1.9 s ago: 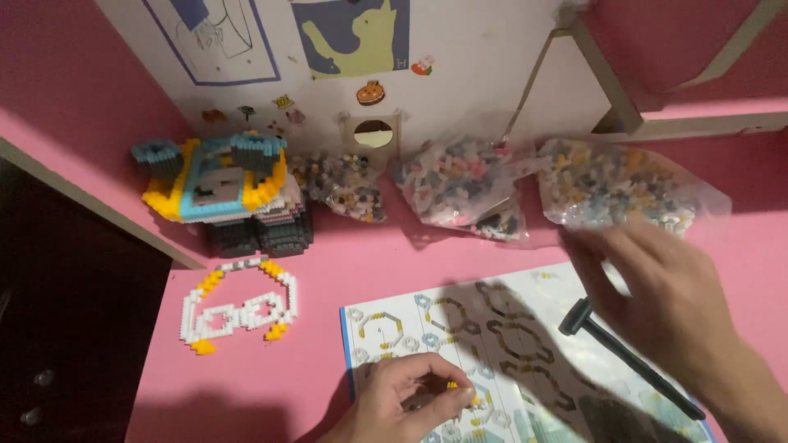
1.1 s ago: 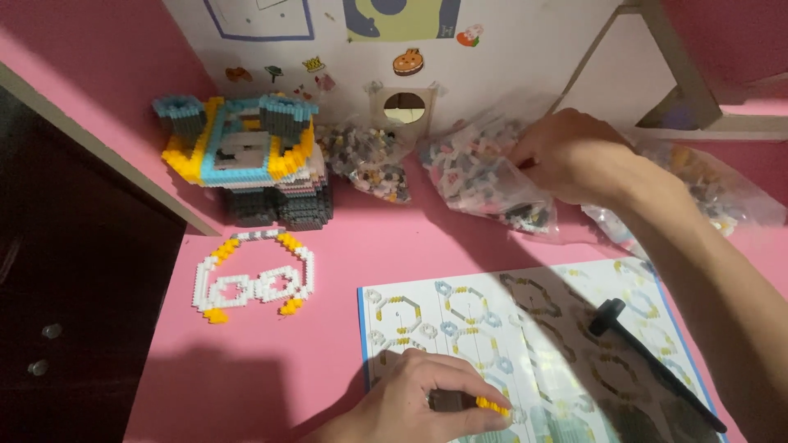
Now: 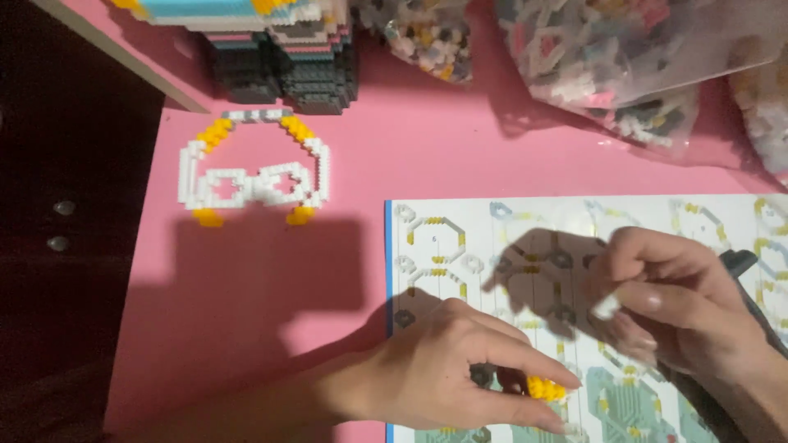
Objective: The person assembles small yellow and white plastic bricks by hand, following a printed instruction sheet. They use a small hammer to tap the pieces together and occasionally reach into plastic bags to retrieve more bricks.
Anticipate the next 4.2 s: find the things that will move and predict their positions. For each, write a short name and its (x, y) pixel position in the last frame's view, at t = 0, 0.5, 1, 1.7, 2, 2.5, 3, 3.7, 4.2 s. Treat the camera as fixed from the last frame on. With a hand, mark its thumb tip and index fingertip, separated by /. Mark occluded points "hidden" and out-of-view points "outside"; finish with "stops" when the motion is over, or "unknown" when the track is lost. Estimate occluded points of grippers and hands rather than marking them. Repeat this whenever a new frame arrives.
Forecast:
yellow and white brick strip: (545, 389) (547, 350) (527, 317) (522, 312) (515, 310) (515, 315) (507, 302) (512, 310) (510, 309)
small white brick: (606, 306) (609, 310) (586, 310) (556, 324) (558, 312) (555, 314) (558, 314) (550, 319) (550, 320)
left hand: (560, 422)/(572, 388) (553, 371)/(577, 346) (540, 340)/(558, 316) (535, 334)/(552, 308) (540, 328)/(550, 309) (531, 330)/(537, 311) (527, 301)/(542, 308) (528, 311)/(544, 314) (527, 310)/(545, 316)
right hand: (634, 295)/(641, 309) (636, 312)/(626, 305) (601, 320)/(585, 301) (572, 329)/(558, 318) (562, 329)/(542, 300) (562, 330)/(553, 310) (569, 325)/(561, 312) (559, 333)/(554, 316) (560, 333)/(556, 314)

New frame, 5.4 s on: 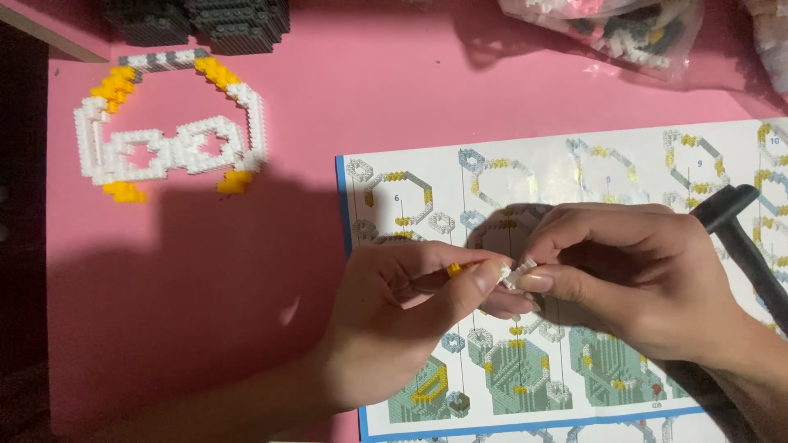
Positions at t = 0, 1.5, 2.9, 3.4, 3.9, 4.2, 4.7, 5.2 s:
small black hammer: (761, 271) (761, 271) (761, 271) (761, 271) (762, 278) (787, 292) (605, 332) (616, 343)
yellow and white brick strip: (477, 269) (477, 271) (476, 276) (506, 278) (497, 275) (495, 287) (494, 272) (491, 271)
small white brick: (521, 272) (525, 276) (515, 268) (529, 279) (524, 285) (524, 297) (520, 289) (516, 282)
left hand: (493, 268)/(519, 272) (490, 276)/(513, 273) (492, 275)/(516, 274) (494, 299)/(501, 273) (488, 288)/(500, 261) (499, 318)/(485, 273) (481, 316)/(477, 264) (465, 293)/(462, 266)
right hand: (532, 280)/(526, 271) (534, 284)/(532, 277) (517, 277)/(524, 279) (550, 273)/(548, 286) (752, 320)/(785, 292) outside (624, 375)/(640, 363) (616, 382)/(635, 375)

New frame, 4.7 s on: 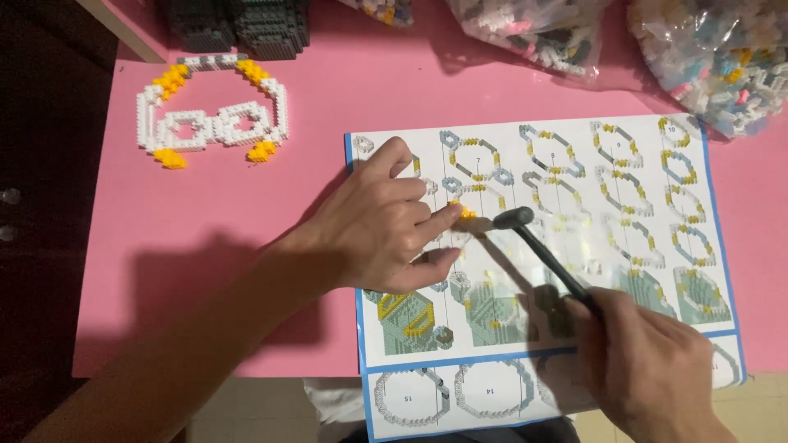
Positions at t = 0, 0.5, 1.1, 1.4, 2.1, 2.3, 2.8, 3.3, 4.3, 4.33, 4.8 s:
small black hammer: (557, 268) (563, 268) (561, 266) (539, 262) (639, 200) (638, 185) (638, 185) (638, 185) (638, 185) (638, 185) (644, 213)
yellow and white brick strip: (468, 214) (466, 217) (467, 215) (467, 212) (467, 227) (479, 234) (438, 218) (456, 225) (474, 212) (472, 210) (480, 248)
small white brick: (487, 223) (485, 224) (485, 224) (484, 223) (482, 221) (475, 219) (453, 210) (484, 208) (505, 196) (504, 194) (500, 240)
left hand: (459, 248)/(455, 211) (447, 233)/(444, 217) (450, 237)/(439, 221) (450, 230)/(426, 229) (470, 227)/(441, 226) (483, 228)/(450, 234) (480, 270)/(429, 210) (492, 245)/(471, 170) (482, 216)/(474, 216) (481, 214)/(471, 213) (487, 277)/(478, 212)
right hand: (577, 311)/(590, 303) (570, 313)/(585, 308) (575, 312)/(592, 307) (571, 311)/(586, 311) (652, 233)/(679, 228) (604, 239)/(637, 225) (478, 265)/(475, 206) (482, 226)/(500, 193) (498, 218)/(494, 202) (499, 218)/(495, 202) (670, 265)/(660, 237)

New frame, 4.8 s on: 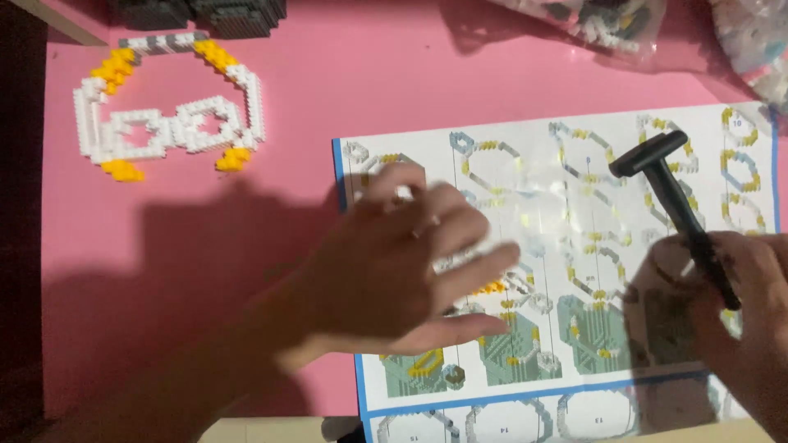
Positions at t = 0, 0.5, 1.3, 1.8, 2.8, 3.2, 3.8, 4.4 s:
small black hammer: (687, 221) (695, 224) (575, 355) (562, 342) (705, 234) (711, 224) (765, 261) (754, 309)
yellow and white brick strip: (495, 287) (499, 291) (478, 286) (474, 286) hidden hidden hidden hidden
small white brick: (520, 278) (523, 291) (500, 288) hidden hidden hidden hidden hidden
left hand: (503, 321)/(494, 243) (496, 271)/(461, 270) (488, 261)/(463, 215) (490, 265)/(459, 211) (540, 363)/(494, 372) (520, 340)/(478, 367) (560, 428)/(509, 379) (547, 357)/(527, 365)
right hand: (710, 280)/(701, 248) (705, 283)/(736, 278) (621, 415)/(616, 406) (613, 403)/(615, 397) (694, 267)/(751, 224) (653, 212)/(697, 147) outside/(774, 207) outside

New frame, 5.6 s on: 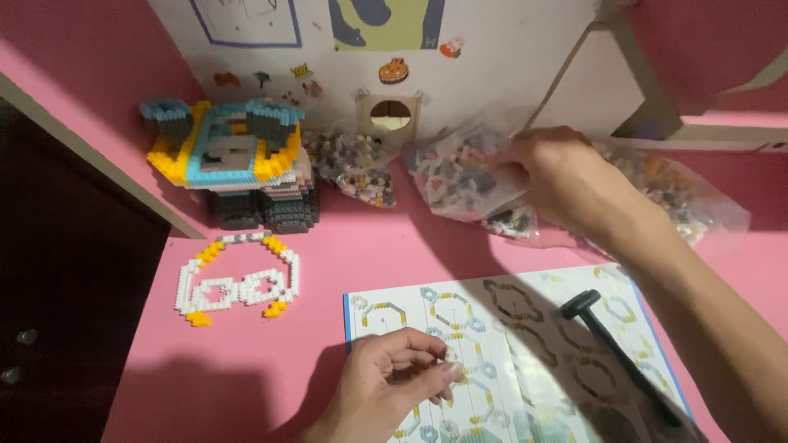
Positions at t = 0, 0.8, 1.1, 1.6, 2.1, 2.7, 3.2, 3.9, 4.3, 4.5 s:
yellow and white brick strip: (443, 364) (439, 386) (431, 381) (430, 368) (438, 369) (460, 386) (439, 375) (449, 400) (444, 386) (435, 378)
small white brick: hidden (465, 377) (455, 375) (453, 355) (454, 350) (470, 372) (448, 364) (475, 400) (469, 388) (465, 379)
small white brick: hidden hidden hidden (479, 321) (469, 318) (449, 316) (448, 313) (463, 293) (466, 311) (466, 315)
left hand: (458, 371)/(450, 363) (468, 387)/(462, 377) (459, 380)/(456, 369) (451, 372)/(458, 354) (425, 352)/(465, 375) (452, 389)/(472, 387) (432, 383)/(444, 383) (467, 410)/(477, 403) (463, 399)/(474, 391) (457, 392)/(467, 386)

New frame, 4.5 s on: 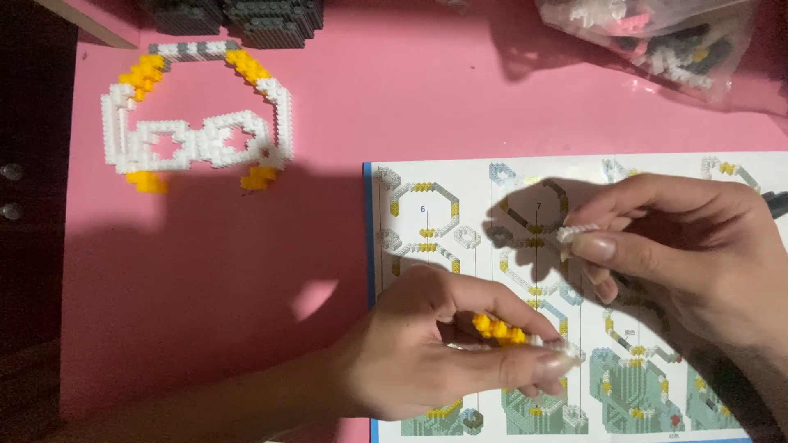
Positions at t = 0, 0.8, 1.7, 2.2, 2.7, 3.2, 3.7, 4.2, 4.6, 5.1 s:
yellow and white brick strip: (511, 333) (479, 286) (478, 297) (478, 297) (476, 297) (474, 294) (472, 297) (470, 303) (474, 312) (479, 324)
small white brick: (565, 348) (529, 290) (529, 306) (531, 308) (527, 305) (523, 299) hidden hidden hidden hidden
small white brick: (574, 233) (547, 286) (543, 298) (545, 303) (540, 301) (532, 295) (524, 296) (523, 302) (524, 304) (523, 312)
left hand: (555, 377)/(561, 351) (513, 311)/(536, 303) (511, 318)/(534, 316) (510, 321)/(536, 314) (509, 317)/(533, 317) (510, 312)/(532, 315) (514, 309)/(529, 313) (507, 316)/(527, 318) (511, 320)/(518, 330) (517, 329)/(520, 338)
right hand: (582, 251)/(574, 234) (563, 283)/(532, 265) (559, 295)/(532, 281) (560, 298)/(533, 285) (559, 298)/(533, 280) (546, 290)/(525, 283) (541, 288)/(521, 287) (539, 295)/(520, 292) (537, 300)/(524, 305) (538, 306)/(522, 310)

